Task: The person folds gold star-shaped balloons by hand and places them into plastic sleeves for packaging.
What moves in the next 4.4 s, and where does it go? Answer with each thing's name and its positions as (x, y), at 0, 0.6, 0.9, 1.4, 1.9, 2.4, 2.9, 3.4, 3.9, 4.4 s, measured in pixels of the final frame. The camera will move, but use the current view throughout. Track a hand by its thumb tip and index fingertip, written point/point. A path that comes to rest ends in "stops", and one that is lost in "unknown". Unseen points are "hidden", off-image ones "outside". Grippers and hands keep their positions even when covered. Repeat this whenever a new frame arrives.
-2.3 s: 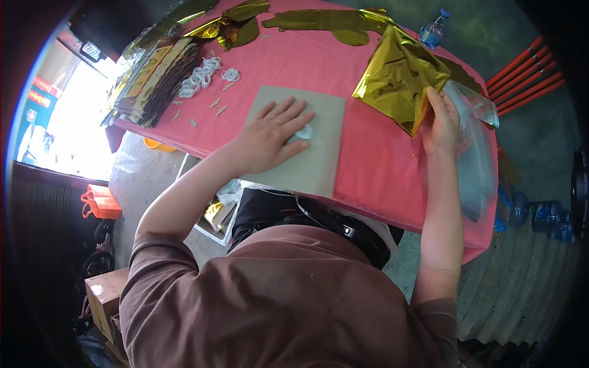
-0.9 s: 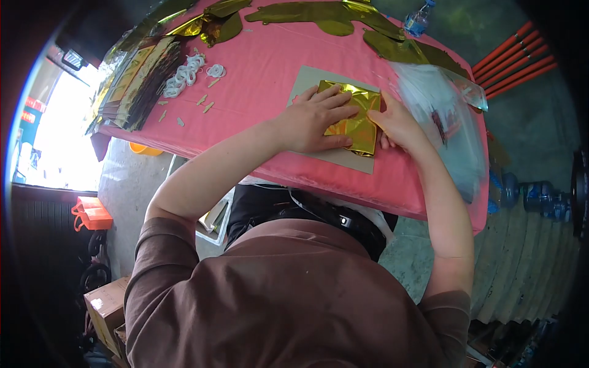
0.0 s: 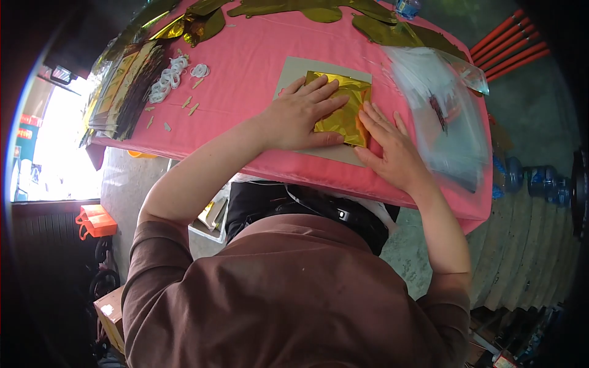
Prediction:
folded gold foil balloon: (339, 108) (339, 107) (339, 107) (340, 108) (354, 114) (349, 110) (345, 121) (346, 95) (341, 95) (345, 90)
gray cardboard backing card: (324, 109) (324, 109) (324, 109) (325, 109) (344, 111) (341, 112) stops
left hand: (336, 137)/(346, 95) (336, 133)/(345, 96) (335, 132)/(345, 96) (334, 135)/(348, 97) (358, 137)/(361, 91) (306, 102)/(302, 68) (362, 102)/(372, 87) (432, 150)/(431, 135) (439, 149)/(436, 143) (457, 137)/(450, 132)
right hand: (361, 147)/(362, 110) (358, 146)/(361, 138) (362, 154)/(364, 147) (380, 129)/(379, 125) (362, 105)/(365, 82) (355, 108)/(366, 82) (355, 108)/(368, 80) (357, 113)/(364, 82) (348, 113)/(362, 83) (357, 113)/(367, 82)

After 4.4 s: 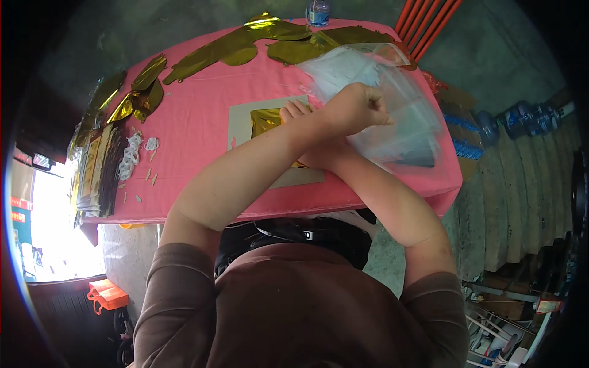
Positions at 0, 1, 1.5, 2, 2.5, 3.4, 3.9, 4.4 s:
folded gold foil balloon: (268, 123) (275, 139) (275, 140) hidden hidden hidden hidden hidden
gray cardboard backing card: (269, 134) (269, 134) (269, 134) (268, 145) (267, 141) (249, 153) stops
clear plastic sleeve with warning text: (377, 112) (167, 162) (149, 163) (149, 163) (149, 163) (143, 175) stops
left hand: (385, 121)/(376, 119) (140, 201)/(144, 192) (204, 194)/(208, 174) (228, 118)/(228, 123) (238, 122)/(230, 128) (210, 147)/(198, 133) (208, 144)/(202, 139) (210, 146)/(202, 139)

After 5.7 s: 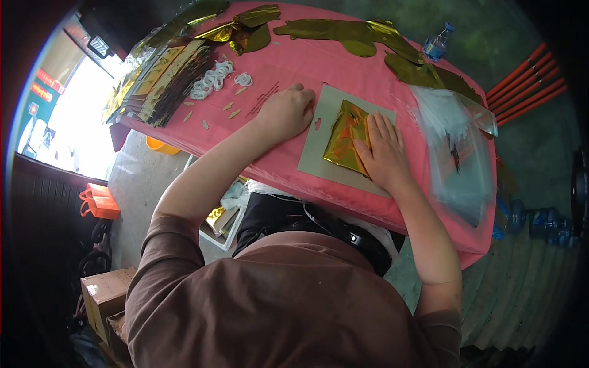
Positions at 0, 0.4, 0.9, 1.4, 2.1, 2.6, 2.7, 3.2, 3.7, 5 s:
folded gold foil balloon: hidden hidden hidden hidden (349, 139) (352, 140) (351, 140) (361, 143) hidden (345, 139)
clear plastic sleeve with warning text: (277, 101) (280, 101) (283, 111) (291, 113) (293, 117) (298, 111) (296, 108) (299, 106) (300, 110) (279, 116)
left hand: (305, 109)/(309, 101) (310, 106)/(311, 100) (313, 124)/(305, 119) (318, 131)/(313, 126) (325, 127)/(319, 122) (340, 125)/(330, 120) (339, 128)/(330, 122) (336, 132)/(330, 121) (330, 135)/(331, 121) (310, 133)/(304, 121)

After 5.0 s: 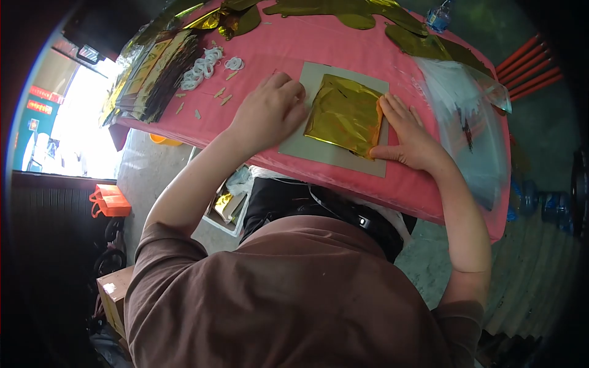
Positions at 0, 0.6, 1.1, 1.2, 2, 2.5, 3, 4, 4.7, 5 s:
clear plastic sleeve with warning text: (271, 98) (281, 98) (283, 100) (284, 99) (284, 99) (284, 99) (286, 101) (288, 103) (300, 103) (300, 101)
left hand: (305, 112)/(299, 100) (324, 135)/(323, 95) (328, 139)/(334, 100) (338, 144)/(351, 109) (354, 157)/(376, 130) (355, 156)/(371, 132) (317, 106)/(309, 88) (316, 107)/(301, 112) (335, 109)/(321, 109) (336, 109)/(323, 107)

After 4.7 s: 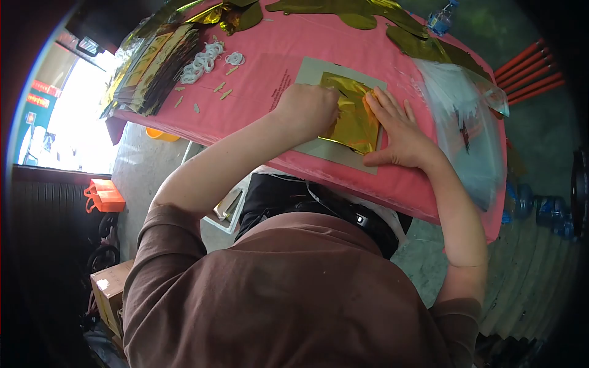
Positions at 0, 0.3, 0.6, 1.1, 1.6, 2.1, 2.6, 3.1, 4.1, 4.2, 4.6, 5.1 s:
folded gold foil balloon: (351, 112) (352, 113) (344, 108) (332, 99) (300, 87) (323, 97) (317, 100) (311, 91) (320, 82) (320, 83) (319, 84) (316, 87)
gray cardboard backing card: (337, 114) (338, 113) (329, 109) (315, 103) (291, 96) (312, 99) (314, 99) (308, 90) (320, 82) (321, 83) (317, 83) (315, 86)
clear plastic sleeve with warning text: (300, 99) (301, 98) (301, 97) (303, 98) (288, 95) (312, 100) (314, 101) (308, 93) (322, 86) (323, 86) (320, 87) (318, 90)
thin clear plastic straw: hidden hidden hidden hidden hidden hidden hidden hidden hidden hidden (461, 121) (387, 128)
left hand: (335, 107)/(321, 106) (336, 107)/(323, 104) (335, 107)/(321, 104) (333, 111)/(325, 102) (326, 109)/(319, 101) (326, 125)/(319, 117) (328, 171)/(340, 152) (327, 169)/(341, 152) (349, 115)/(353, 103) (349, 115)/(353, 103) (349, 111)/(344, 105) (348, 106)/(343, 102)

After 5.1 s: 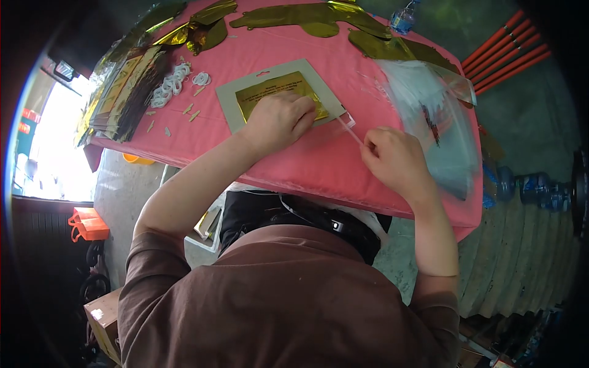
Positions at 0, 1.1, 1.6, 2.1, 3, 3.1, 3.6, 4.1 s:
folded gold foil balloon: (279, 100) (283, 106) (280, 106) (278, 107) (281, 106) (282, 106) (281, 110) (274, 116)
gray cardboard backing card: (278, 100) (275, 106) (273, 106) (271, 108) (274, 107) (275, 106) (277, 109) (273, 115)
clear plastic sleeve with warning text: (281, 104) (277, 109) (274, 108) (272, 110) (275, 109) (276, 108) (278, 111) (274, 116)
thin clear plastic straw: (352, 132) (334, 118) hidden hidden hidden hidden hidden hidden
left hand: (311, 116)/(306, 112) (282, 107)/(286, 99) (277, 119)/(287, 99) (277, 121)/(287, 100) (283, 127)/(288, 101) (283, 127)/(288, 100) (275, 160)/(281, 141) (252, 160)/(252, 156)
right hand: (367, 146)/(374, 147) (339, 120)/(342, 118) (295, 151)/(298, 144) (286, 151)/(285, 146) (345, 132)/(346, 130) (414, 97)/(417, 98) (398, 160)/(396, 162) (367, 156)/(365, 140)

